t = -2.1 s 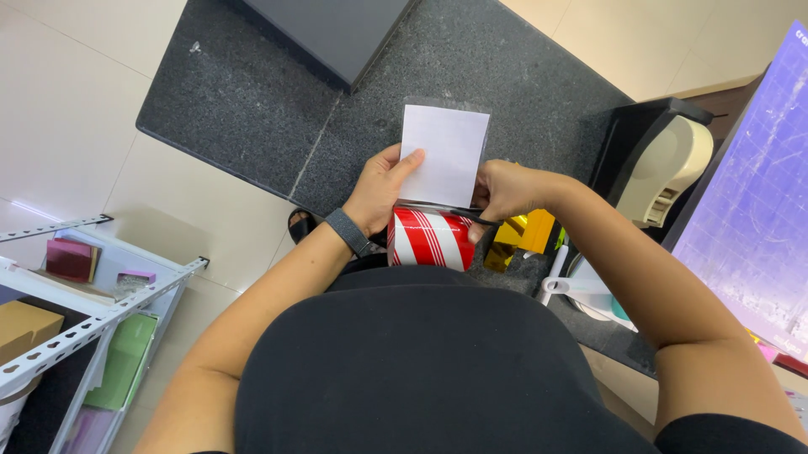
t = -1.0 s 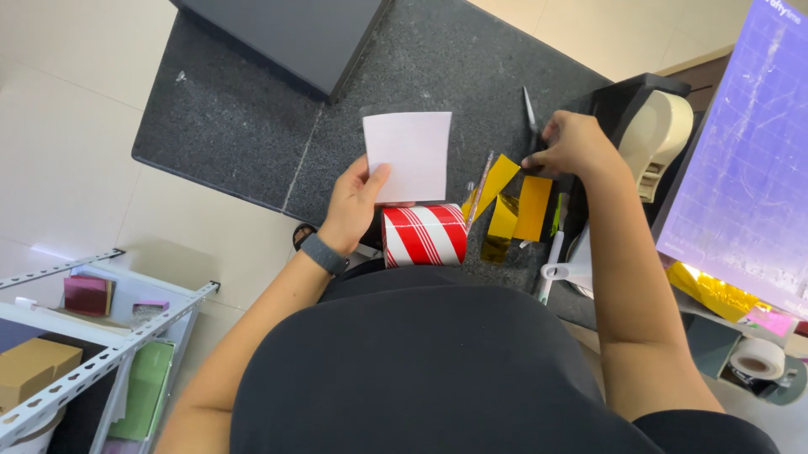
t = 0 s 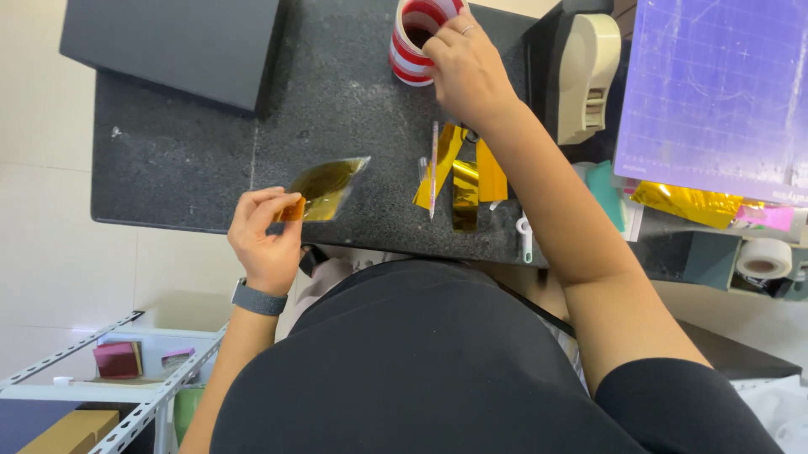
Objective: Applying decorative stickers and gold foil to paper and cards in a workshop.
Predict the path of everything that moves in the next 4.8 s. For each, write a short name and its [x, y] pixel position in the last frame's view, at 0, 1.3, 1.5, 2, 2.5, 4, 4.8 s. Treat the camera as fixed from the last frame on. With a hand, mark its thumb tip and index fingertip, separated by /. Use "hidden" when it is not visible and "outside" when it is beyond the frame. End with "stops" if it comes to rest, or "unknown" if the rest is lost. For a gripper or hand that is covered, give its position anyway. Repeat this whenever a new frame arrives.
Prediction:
red and white striped tape roll: [423, 40] [441, 52] stops
gold foil sheet with clear transfer tape: [321, 190] [346, 159] stops
orange squeegee with black edge: [491, 173] [508, 150] [359, 173] [350, 210] [348, 136] [349, 168] [344, 182]
left hand: [292, 198]/[295, 197] [316, 200]/[308, 163] [312, 196]/[313, 161] [314, 195]/[313, 161] [330, 201]/[304, 181] [331, 202]/[306, 170] [330, 210]/[296, 156]
right hand: [436, 64]/[424, 53] [518, 156]/[530, 142] [398, 176]/[380, 157] [381, 202]/[359, 199] [342, 149]/[363, 111] [342, 175]/[365, 134] [330, 194]/[347, 151]

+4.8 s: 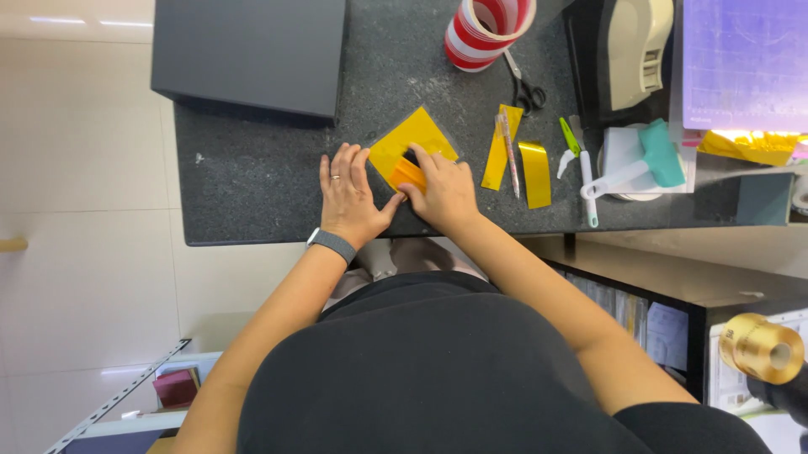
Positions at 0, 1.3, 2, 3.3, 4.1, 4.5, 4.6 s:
gold foil sheet with clear transfer tape: [412, 146] [412, 146] [412, 146] [399, 157] [399, 156] [403, 160] [398, 171]
orange squeegee with black edge: [409, 172] [460, 130] [455, 132] [482, 116] stops
left hand: [400, 200]/[366, 152] [404, 199]/[376, 154] [403, 192]/[370, 148] [398, 201]/[356, 135] [399, 200]/[357, 135] [407, 166]/[393, 123] [401, 145]/[399, 113]
right hand: [395, 185]/[408, 142] [449, 142]/[463, 102] [443, 143]/[449, 103] [421, 127]/[409, 107] [420, 122]/[410, 101] [403, 101]/[397, 93] [399, 111]/[396, 95]

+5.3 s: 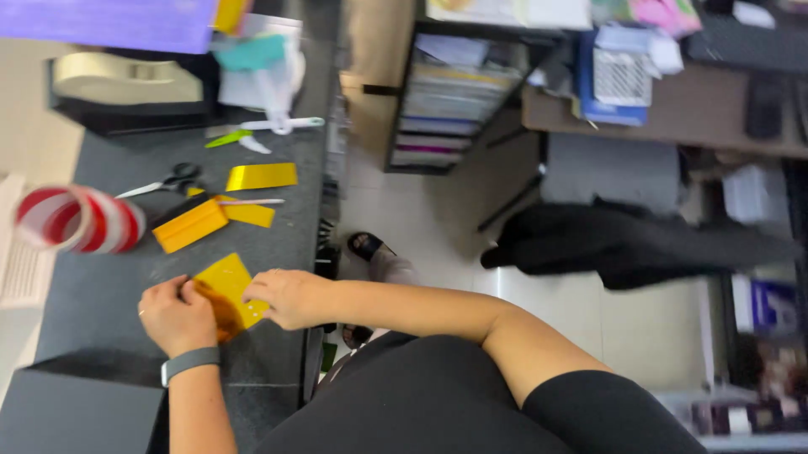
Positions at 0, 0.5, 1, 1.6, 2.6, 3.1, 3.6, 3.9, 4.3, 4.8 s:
gold foil sheet with clear transfer tape: [225, 296] [225, 289] [234, 297] [232, 293] [233, 303] [227, 301] [161, 300] [175, 306] [173, 320] [173, 320]
white backing paper: hidden hidden hidden hidden hidden hidden hidden [154, 315] [148, 338] [148, 338]
orange squeegee with black edge: [189, 223] [189, 223] [189, 223] [189, 223] [189, 223] [189, 223] [188, 233] [188, 231] [200, 270] [186, 292]
left hand: [189, 288]/[185, 279] [177, 281]/[179, 269] [187, 282]/[181, 267] [179, 284]/[180, 278] [213, 305]/[186, 294] [231, 326]/[225, 340] [194, 328]/[194, 344] [233, 305]/[231, 319] [279, 318]/[238, 317] [284, 318]/[245, 316]
right hand: [266, 316]/[246, 301] [302, 312]/[286, 295] [292, 331]/[271, 314] [282, 333]/[264, 318] [236, 283]/[216, 278] [232, 249]/[215, 242] [210, 235]/[186, 224] [216, 236]/[170, 215] [212, 271]/[183, 258] [207, 294]/[185, 279]

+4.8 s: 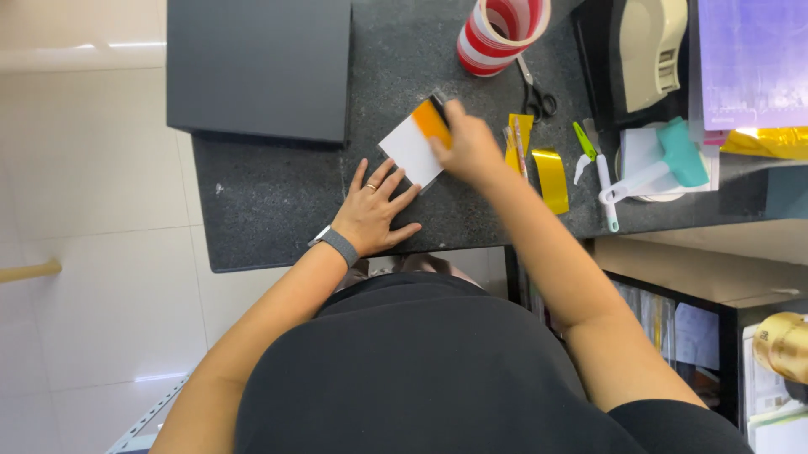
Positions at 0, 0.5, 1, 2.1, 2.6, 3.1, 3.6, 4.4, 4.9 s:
gold foil sheet with clear transfer tape: [418, 144] [418, 144] [418, 144] [418, 144] [429, 162] [438, 178] [439, 178] [422, 185] [427, 190]
white backing paper: [415, 146] [415, 146] [415, 146] [415, 146] [432, 163] [443, 178] [445, 176] [418, 171] [417, 162]
orange squeegee with black edge: [434, 122] [408, 145] [406, 139] [400, 145] [501, 126] [561, 118] stops
left hand: [423, 226]/[420, 187] [420, 226]/[419, 189] [419, 226]/[418, 190] [416, 226]/[414, 192] [410, 213]/[399, 199] [402, 190]/[400, 172] [405, 178]/[392, 159] [413, 188]/[415, 194] [421, 187]/[421, 189]
right hand: [432, 141]/[444, 117] [410, 162]/[420, 139] [409, 156]/[422, 134] [406, 162]/[418, 139] [494, 131]/[522, 98] [505, 160]/[521, 133] [429, 196]/[408, 158] [432, 199]/[406, 163] [429, 184]/[415, 161]

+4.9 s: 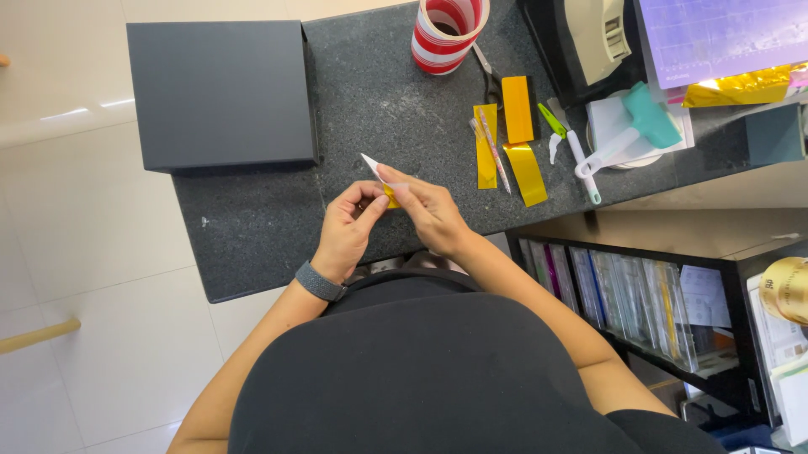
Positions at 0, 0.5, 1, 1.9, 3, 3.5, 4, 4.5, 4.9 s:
gold foil sheet with clear transfer tape: [390, 195] [408, 187] [412, 181] [395, 194] [384, 186] [379, 178] stops
white backing paper: [376, 170] [425, 169] [452, 151] [547, 98] [465, 131] stops
left hand: [389, 194]/[390, 196] [386, 206]/[385, 208] [382, 210]/[382, 206] [363, 222]/[358, 210] [366, 232]/[362, 214] [373, 231]/[365, 213] [370, 228]/[353, 211] [369, 227]/[353, 202] [369, 231]/[359, 210]
right hand: [397, 190]/[380, 170] [447, 153]/[424, 140] [492, 131]/[464, 129] [594, 87]/[574, 100] [510, 110]/[519, 96] [372, 226]/[372, 224] [371, 224]/[372, 223] [371, 224]/[371, 222] [374, 229]/[377, 229]

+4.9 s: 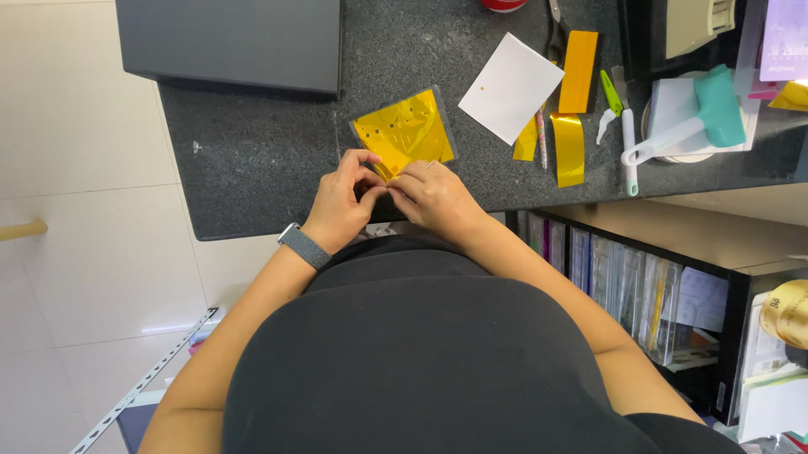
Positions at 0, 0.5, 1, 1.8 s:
gold foil sheet with clear transfer tape: [404, 132] [411, 140] [411, 140] [418, 145]
right hand: [390, 187]/[394, 188] [392, 188]/[399, 194] [394, 180]/[401, 185] [424, 159]/[427, 162]

